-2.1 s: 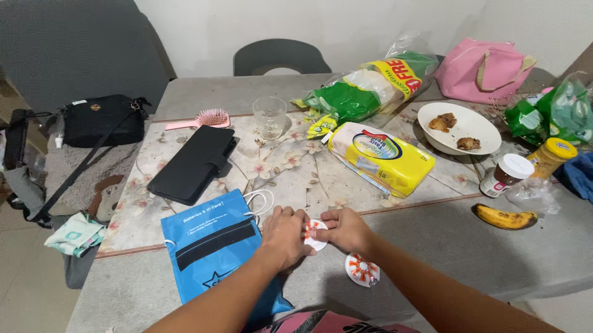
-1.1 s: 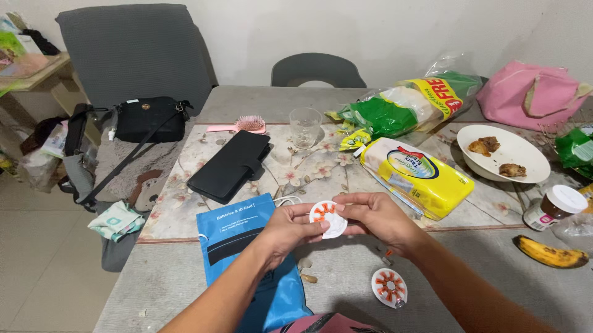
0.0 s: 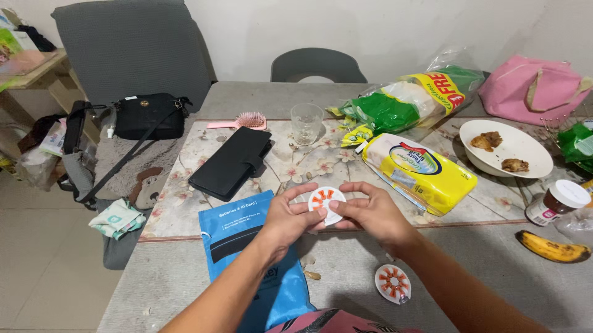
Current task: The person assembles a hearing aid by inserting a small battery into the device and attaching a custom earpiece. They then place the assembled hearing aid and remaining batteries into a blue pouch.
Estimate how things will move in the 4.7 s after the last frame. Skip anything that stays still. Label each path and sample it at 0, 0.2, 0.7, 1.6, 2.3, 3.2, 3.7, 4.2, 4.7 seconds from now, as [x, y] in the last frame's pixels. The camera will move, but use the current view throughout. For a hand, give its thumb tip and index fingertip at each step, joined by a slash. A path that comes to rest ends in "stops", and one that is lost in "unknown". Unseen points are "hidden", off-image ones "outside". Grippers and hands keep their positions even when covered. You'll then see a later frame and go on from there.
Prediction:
round white battery pack with orange tabs: [326, 205] [328, 208] [344, 239] [323, 228] [308, 221] [309, 209] [298, 207] [280, 187] [311, 146]
round white battery pack with orange tabs: [393, 283] [393, 283] [392, 280] [348, 225] [318, 221] [317, 208] [307, 205] [286, 183] [314, 141]
blue Starkey pouch: [252, 259] [252, 259] [252, 259] [252, 259] [252, 259] [253, 263] [253, 261] [258, 257] [253, 242]
left hand: [324, 213]/[318, 185] [327, 217]/[317, 186] [351, 247]/[345, 223] [326, 240]/[323, 218] [241, 203]/[236, 201] [214, 221]/[216, 213] [220, 209]/[220, 205] [220, 224]/[212, 216] [210, 198]/[224, 192]
right hand: [336, 204]/[338, 191] [355, 199]/[349, 191] [391, 282]/[408, 269] [352, 225]/[344, 227] [327, 213]/[316, 215] [327, 201]/[318, 204] [316, 198]/[308, 200] [296, 176]/[289, 177] [326, 133]/[317, 134]

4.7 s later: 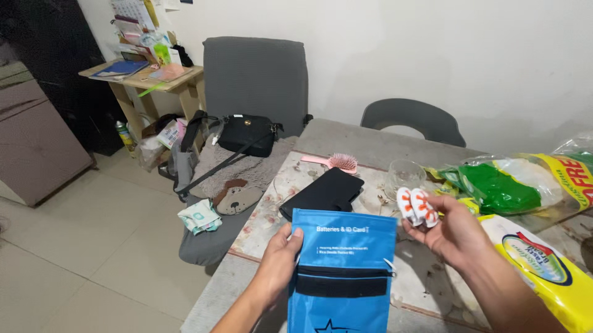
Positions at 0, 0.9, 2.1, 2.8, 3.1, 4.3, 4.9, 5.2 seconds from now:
round white battery pack with orange tabs: [407, 205] [400, 195] [408, 206] [397, 226] [404, 241] [342, 236] [361, 221] [364, 228]
round white battery pack with orange tabs: [423, 207] [418, 194] [416, 204] [403, 229] [408, 241] [349, 237] [367, 219] [371, 226]
blue Starkey pouch: [341, 294] [349, 290] [344, 304] [349, 308] [353, 270] [297, 239] [328, 238] [330, 240]
left hand: [300, 230]/[312, 228] [303, 223]/[317, 224] [317, 237]/[327, 226] [317, 260]/[328, 256] [311, 222]/[332, 207] [265, 196]/[279, 189] [330, 195]/[325, 185] [337, 198]/[326, 202]
right hand: [429, 197]/[417, 195] [424, 179]/[407, 178] [382, 203]/[383, 202] [374, 243]/[376, 241] [370, 237]/[369, 246] [326, 225]/[315, 217] [340, 187]/[342, 217] [344, 201]/[341, 219]

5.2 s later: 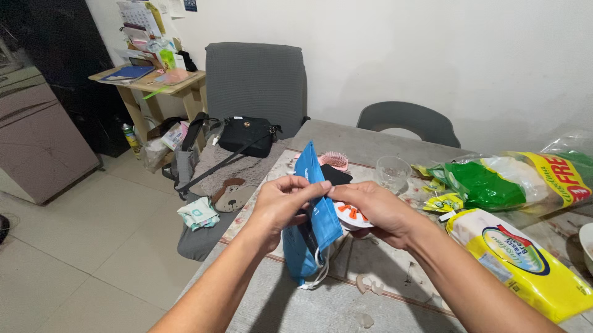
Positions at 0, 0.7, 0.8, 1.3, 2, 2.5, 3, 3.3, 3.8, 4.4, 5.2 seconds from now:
round white battery pack with orange tabs: [350, 216] [368, 211] [373, 215] [365, 170] [350, 170] [333, 195] hidden hidden hidden hidden hidden
round white battery pack with orange tabs: [357, 214] [374, 212] [378, 216] [378, 175] [358, 189] [337, 201] hidden hidden hidden hidden hidden
blue Starkey pouch: [312, 222] [317, 238] [320, 239] [321, 247] [336, 240] [332, 242] [334, 241] [334, 240] [337, 230] [332, 231] [316, 213]
left hand: [324, 187]/[314, 192] [297, 195]/[320, 175] [295, 192]/[317, 180] [306, 194]/[328, 179] [311, 219]/[334, 178] [324, 218]/[327, 189] [333, 215]/[347, 175] [330, 213]/[348, 172] [331, 185]/[335, 167] [321, 186]/[317, 178] [322, 176]/[317, 168]
right hand: [331, 190]/[329, 208] [351, 192]/[352, 206] [352, 195]/[356, 211] [379, 155]/[352, 154] [342, 197]/[348, 155] [335, 209]/[331, 184] [359, 222]/[339, 223] [347, 222]/[332, 221] [362, 180]/[362, 160] [362, 208]/[366, 204] [368, 283]/[369, 265]

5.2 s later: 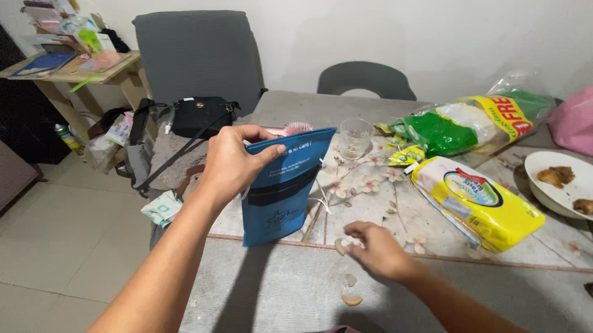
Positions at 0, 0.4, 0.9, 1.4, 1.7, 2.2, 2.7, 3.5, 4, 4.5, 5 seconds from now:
blue Starkey pouch: [283, 190] [281, 184] [287, 184] [287, 186] [282, 189] [279, 192] [272, 203] [289, 185] [292, 188] [290, 201] [284, 209]
beige hearing aid with clear earpiece: [343, 245] [347, 259] [343, 288] [300, 222] [297, 229] [285, 203] [283, 193] hidden hidden hidden hidden
beige hearing aid with clear earpiece: [351, 299] [351, 299] [346, 299] [307, 228] [303, 234] [292, 209] [285, 198] hidden hidden hidden hidden
left hand: [282, 150]/[277, 143] [262, 165]/[239, 132] [272, 188]/[281, 176] [277, 186]/[277, 177] [269, 189]/[274, 182] [273, 217]/[274, 182] [278, 235]/[270, 192] [282, 203]/[280, 180] [280, 163]/[258, 127] [308, 171]/[303, 138] [323, 165]/[309, 142]
right hand: [346, 246]/[345, 229] [355, 260]/[345, 249] [354, 288]/[349, 279] [323, 216]/[308, 205] [314, 222]/[297, 213] [316, 200]/[302, 186] [307, 194]/[301, 173] [294, 210]/[280, 206] [326, 194]/[328, 186] [327, 186]/[319, 183] [325, 185]/[326, 186]

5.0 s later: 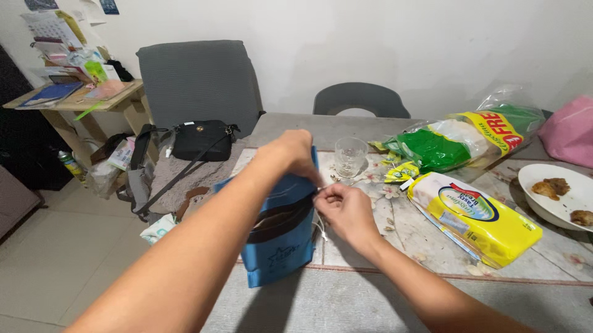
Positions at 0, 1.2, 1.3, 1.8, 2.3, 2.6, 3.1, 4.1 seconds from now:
blue Starkey pouch: [278, 227] [290, 255] [291, 258] stops
small silver button batteries: [436, 308] [436, 308] [436, 308] [436, 308] [416, 299] [404, 294] [385, 284] [386, 267]
left hand: [315, 182]/[301, 160] [260, 222]/[247, 211] [262, 230]/[250, 217] [321, 243]/[334, 231] [363, 258]/[374, 254] [364, 241]/[422, 265] [373, 242]/[427, 250] [355, 215]/[434, 231]
right hand: [318, 201]/[319, 203] [379, 276]/[377, 269] [426, 280]/[424, 273] [436, 310]/[443, 293] [427, 296]/[430, 294] [407, 283]/[397, 274] [459, 250]/[437, 244] [437, 301]/[444, 299]

